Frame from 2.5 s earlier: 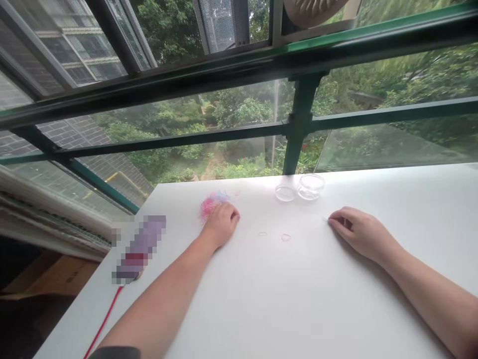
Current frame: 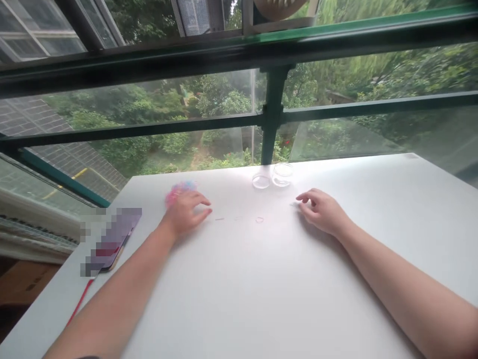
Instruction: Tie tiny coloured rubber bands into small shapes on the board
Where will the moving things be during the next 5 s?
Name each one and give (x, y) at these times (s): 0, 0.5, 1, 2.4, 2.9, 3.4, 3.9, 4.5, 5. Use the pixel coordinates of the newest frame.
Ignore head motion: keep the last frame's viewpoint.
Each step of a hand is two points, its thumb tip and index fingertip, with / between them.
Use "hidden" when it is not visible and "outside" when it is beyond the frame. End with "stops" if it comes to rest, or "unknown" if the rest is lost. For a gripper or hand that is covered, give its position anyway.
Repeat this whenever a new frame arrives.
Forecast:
left hand: (209, 211)/(210, 208) (212, 218)/(213, 219) (217, 223)/(218, 222) (247, 203)/(247, 206) (219, 192)/(224, 191) (164, 211)/(169, 209) (184, 208)/(186, 208) (169, 214)/(173, 206) (169, 212)/(171, 209)
right hand: (300, 205)/(297, 203) (261, 215)/(261, 218) (269, 210)/(270, 209) (300, 208)/(296, 206) (301, 203)/(297, 204) (272, 254)/(273, 260) (271, 255)/(269, 260) (271, 257)/(270, 263) unknown

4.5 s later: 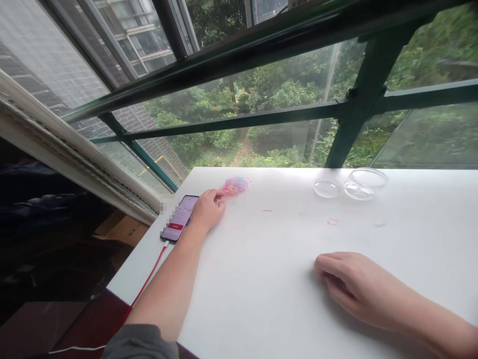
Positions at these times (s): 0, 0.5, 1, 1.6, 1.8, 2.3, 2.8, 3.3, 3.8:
left hand: (221, 204)/(224, 197) (221, 202)/(222, 199) (220, 201)/(224, 195) (235, 205)/(237, 205) (230, 202)/(234, 198) (225, 191)/(231, 187) (240, 173)/(244, 173) (235, 179)/(237, 179) (230, 174)/(232, 173)

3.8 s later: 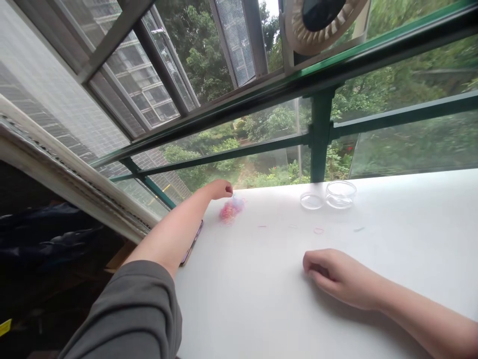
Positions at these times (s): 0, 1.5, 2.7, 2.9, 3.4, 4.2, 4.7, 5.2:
teal rubber band: (232, 193) (309, 257) stops
left hand: (229, 197)/(231, 196) (302, 258)/(308, 261) (305, 259)/(308, 261) stops
right hand: (321, 276)/(316, 281) (311, 260)/(311, 261) (312, 261)/(313, 262) (313, 260)/(315, 263) (318, 260)/(319, 264) (320, 266)/(324, 268) stops

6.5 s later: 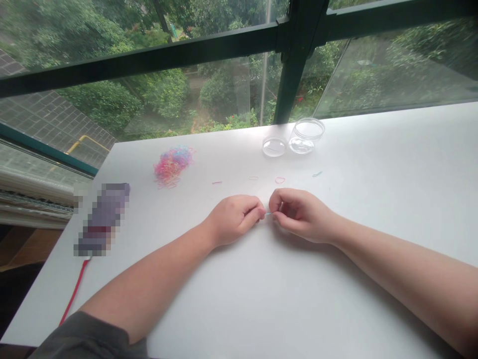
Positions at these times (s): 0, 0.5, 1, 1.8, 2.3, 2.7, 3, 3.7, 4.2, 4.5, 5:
teal rubber band: (268, 213) (269, 213) (268, 214) (268, 215) (269, 214) (270, 212) (268, 213) (270, 208) (266, 202) (264, 203) (262, 203)
left hand: (262, 210)/(260, 222) (264, 215)/(264, 217) (264, 216)/(263, 218) (262, 216)/(260, 219) (262, 217)/(262, 220) (266, 220)/(265, 213) (264, 216)/(264, 217) (264, 214)/(262, 216) (258, 208)/(252, 210) (254, 209)/(246, 210) (251, 209)/(242, 210)
right hand: (278, 218)/(278, 218) (278, 218)/(280, 218) (274, 218)/(276, 221) (273, 218)/(273, 212) (277, 213)/(279, 215) (276, 214)/(277, 216) (278, 213)/(277, 216) (280, 204)/(282, 210) (281, 196)/(285, 205) stops

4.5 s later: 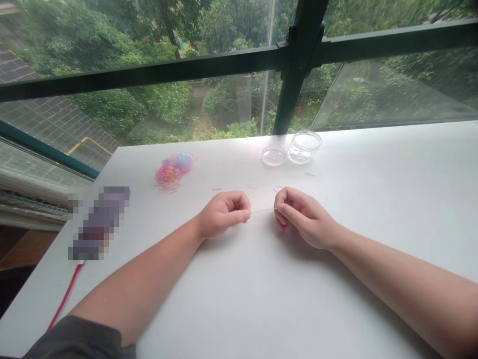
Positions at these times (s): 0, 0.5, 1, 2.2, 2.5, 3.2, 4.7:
teal rubber band: (262, 210) (261, 211) (263, 217) (264, 218) (264, 220) (267, 221) (312, 177)
left hand: (253, 216)/(245, 217) (250, 217)/(241, 217) (260, 223)/(253, 223) (261, 222)/(258, 223) (260, 223)/(256, 225) (264, 228)/(261, 221) (257, 220)/(253, 223)
right hand: (278, 204)/(283, 214) (278, 205)/(283, 214) (273, 216)/(275, 221) (271, 223)/(271, 222) (271, 221)/(273, 225) (272, 220)/(274, 225) (316, 178)/(311, 179)

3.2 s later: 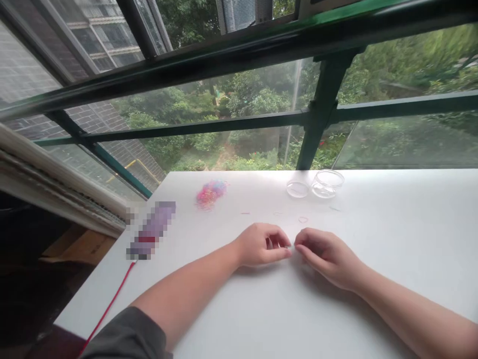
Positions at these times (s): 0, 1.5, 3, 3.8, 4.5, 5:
teal rubber band: (293, 248) (339, 211) (343, 222) stops
pale peach rubber band: hidden hidden hidden (204, 209) (205, 213) (241, 227)
left hand: (290, 255)/(287, 248) (283, 246)/(278, 249) (214, 220)/(212, 218) (204, 212)/(202, 206) (205, 216)/(203, 220) (240, 228)/(238, 228)
right hand: (298, 248)/(300, 254) (341, 212)/(337, 213) (302, 269)/(325, 271) (302, 269)/(326, 270) (305, 271)/(327, 271) (298, 269)/(317, 272)

